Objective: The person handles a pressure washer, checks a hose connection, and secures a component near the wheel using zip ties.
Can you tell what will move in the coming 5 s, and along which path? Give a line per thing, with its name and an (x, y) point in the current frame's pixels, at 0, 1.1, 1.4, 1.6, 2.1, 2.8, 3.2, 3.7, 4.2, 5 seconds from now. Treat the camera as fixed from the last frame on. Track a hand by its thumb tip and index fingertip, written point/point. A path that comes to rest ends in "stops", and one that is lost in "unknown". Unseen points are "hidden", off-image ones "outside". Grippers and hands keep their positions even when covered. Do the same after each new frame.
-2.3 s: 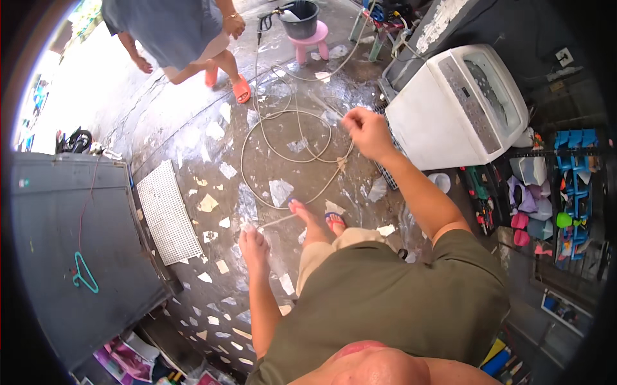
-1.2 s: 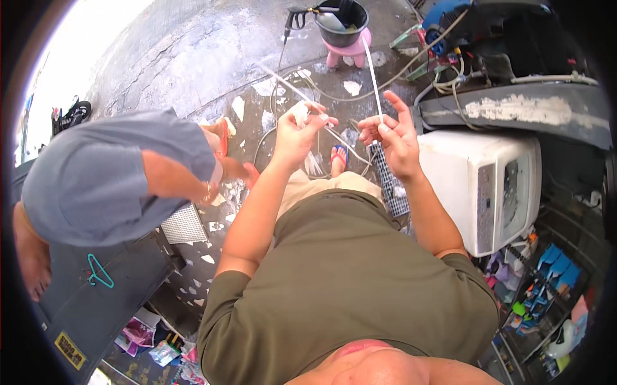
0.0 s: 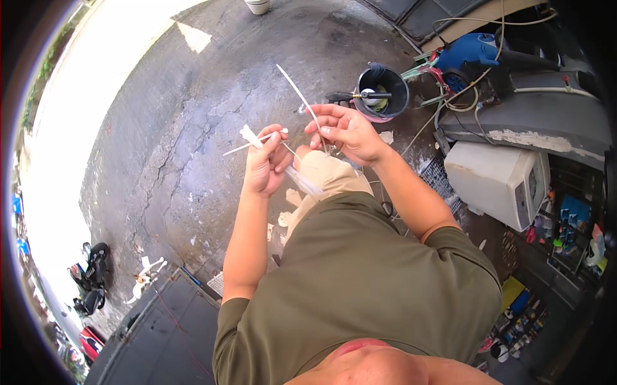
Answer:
bundle of white zip ties: (262, 149) outside outside outside outside outside outside (368, 68) (347, 197) (336, 78)
white zip tie: (303, 101) (327, 27) (318, 19) (305, 7) outside (309, 11) (334, 15) (358, 118) hidden hidden
left hand: (275, 136)/(279, 129) outside outside outside outside outside outside (366, 81)/(362, 87) (343, 196)/(341, 199) (348, 79)/(343, 81)
right hand: (325, 130)/(310, 113) (329, 16)/(328, 13) (324, 11)/(325, 7) (314, 0)/outside outside (323, 4)/(321, 2) (353, 9)/(350, 7) (354, 99)/(359, 102) (354, 215)/(356, 207) (359, 115)/(357, 114)

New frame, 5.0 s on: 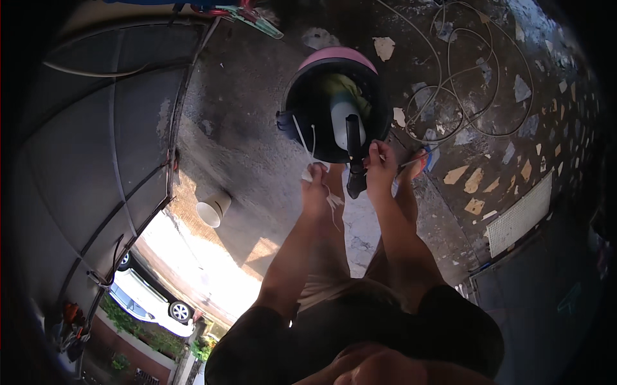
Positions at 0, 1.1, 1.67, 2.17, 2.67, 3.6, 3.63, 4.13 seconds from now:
bundle of white zip ties: (320, 187) (409, 153) (317, 175) (324, 164) (304, 155) (328, 57) (330, 57) (315, 50)
white zip tie: hidden hidden hidden hidden hidden (306, 4) (309, 4) (274, 28)
pink plastic stool: (337, 58) (416, 78) (450, 106) (463, 101) stops
black bucket: (335, 111) (451, 126) (472, 130) (488, 120) stops
spray gun with foam bottle: (354, 149) (447, 174) (473, 186) (481, 177) stops
left hand: (317, 165)/(322, 172) (421, 144)/(407, 147) (310, 160)/(318, 161) (323, 148)/(325, 152) (316, 123)/(320, 133) (336, 51)/(332, 50) (337, 50)/(333, 48) (288, 33)/(286, 33)
right hand: (376, 146)/(372, 146) (425, 145)/(431, 142) (388, 150)/(403, 142) (402, 152)/(402, 152) (404, 173)/(406, 166) (329, 16)/(329, 13) (330, 14)/(329, 11) (291, 27)/(289, 26)

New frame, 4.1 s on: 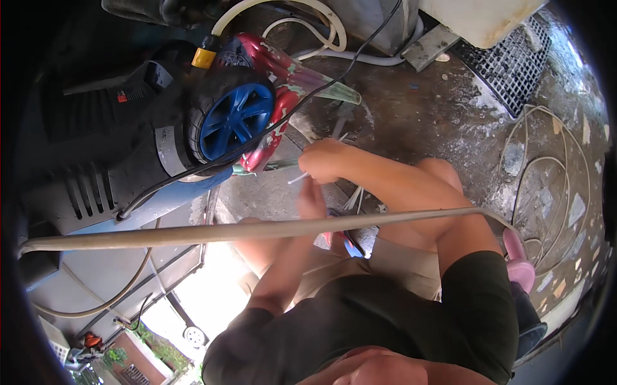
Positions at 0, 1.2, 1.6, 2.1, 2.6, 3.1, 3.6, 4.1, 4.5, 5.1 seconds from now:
white zip tie: (299, 177) (292, 77) (273, 109) (277, 123) (275, 105) (267, 105) (265, 113) (265, 110) (281, 122) (242, 179)
white zip tie: hidden (281, 86) (260, 116) (266, 130) (261, 112) (257, 109) (256, 114) (255, 110) (302, 132) (264, 178)
blue and black pressure washer: (145, 140) (167, 132) (178, 147) (176, 167) (173, 166) (169, 162) (172, 177) (170, 178) (164, 193) (164, 193)
worn red and green stool: (280, 111) (270, 132) (257, 139) (262, 149) (256, 143) (256, 142) (255, 149) (258, 146) (259, 137) (259, 137)
left hand: (317, 181)/(316, 176) (228, 146)/(208, 136) (199, 154)/(195, 137) (196, 180)/(198, 152) (192, 178)/(208, 159) (188, 179)/(197, 157) (209, 167)/(189, 159) (218, 171)/(185, 167) (196, 200)/(175, 200) (247, 184)/(225, 171)
right hand: (320, 177)/(318, 173) (267, 117)/(270, 97) (253, 143)/(266, 125) (259, 157)/(274, 132) (259, 144)/(273, 122) (248, 135)/(272, 121) (246, 150)/(273, 132) (247, 145)/(266, 127) (292, 137)/(286, 130) (267, 190)/(268, 178)

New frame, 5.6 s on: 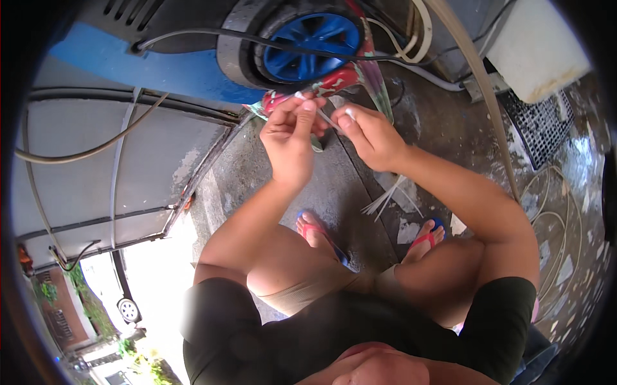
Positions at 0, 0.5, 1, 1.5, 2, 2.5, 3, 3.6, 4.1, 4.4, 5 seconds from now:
white zip tie: (323, 114) (393, 67) (365, 30) (354, 37) (341, 36) (368, 20) (354, 19) (336, 18) (343, 14) (347, 11) (356, 6)
white zip tie: (349, 114) (447, 127) (436, 105) (386, 69) (364, 73) (398, 47) (371, 25) (362, 40) (371, 52) (358, 75) (382, 39)
left hand: (307, 103)/(308, 96) (376, 150)/(376, 144) (328, 67)/(340, 56) (309, 60)/(339, 42) (298, 66)/(325, 45) (299, 65)/(323, 45) (294, 62)/(319, 40) (296, 64)/(323, 43) (297, 68)/(319, 49) (295, 68)/(316, 48) (328, 105)/(337, 102)
right hand: (342, 120)/(339, 125) (399, 77)/(400, 48) (368, 34)/(383, 13) (337, 42)/(341, 27) (315, 45)/(309, 30) (342, 28)/(339, 12) (329, 27)/(325, 15) (319, 34)/(320, 17) (323, 39)/(323, 22) (322, 56)/(319, 44) (330, 27)/(336, 9)

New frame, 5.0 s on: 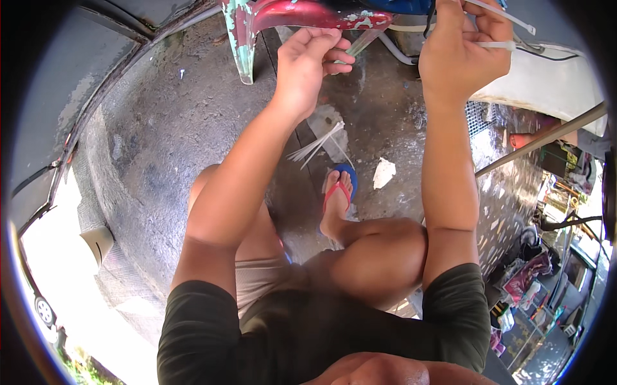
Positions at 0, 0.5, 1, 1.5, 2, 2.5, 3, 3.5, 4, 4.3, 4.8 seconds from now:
white zip tie: (501, 13) (490, 32) (489, 34) (488, 31) (447, 29) (439, 18) (406, 1) (376, 1) (372, 9) (376, 7) outside
white zip tie: (495, 45) (503, 60) hidden hidden hidden (440, 40) (440, 34) hidden hidden hidden (411, 41)
left hand: (334, 34)/(340, 35) (323, 22)/(336, 18) outside outside outside outside outside outside (336, 33)/(347, 33) (341, 30)/(347, 43) (299, 17)/(317, 23)
right hand: outside outside outside outside outside (413, 4)/outside (408, 1)/outside (372, 18)/(384, 13) (356, 28)/(366, 22) (363, 22)/(375, 18) (374, 12)/(384, 9)

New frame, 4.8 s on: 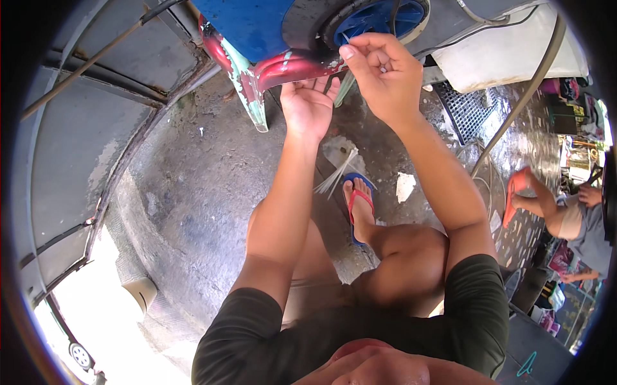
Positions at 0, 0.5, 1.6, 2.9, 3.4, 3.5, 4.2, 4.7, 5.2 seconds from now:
white zip tie: (346, 38) (347, 37) (357, 47) (361, 51) (368, 43) (368, 44) (359, 45) (351, 43) (342, 41)
white zip tie: (384, 68) (391, 63) (372, 107) (380, 59) (367, 73) (360, 80) (361, 78) (393, 127) (367, 83)
left hand: (291, 70)/(307, 71) (322, 95)/(312, 87) (357, 52)/(355, 44) (360, 56)/(359, 52) (366, 50)/(364, 47) (369, 51)/(367, 48) (363, 57)/(358, 46) (360, 62)/(365, 51) (362, 71)/(370, 62)
right hand: (347, 53)/(354, 47) (353, 48)/(360, 42) (427, 87)/(439, 52) (437, 74)/(445, 70) (382, 98)/(384, 88) (389, 83)/(393, 67) (372, 88)/(373, 82) (378, 71)/(367, 72) (385, 60)/(374, 60)

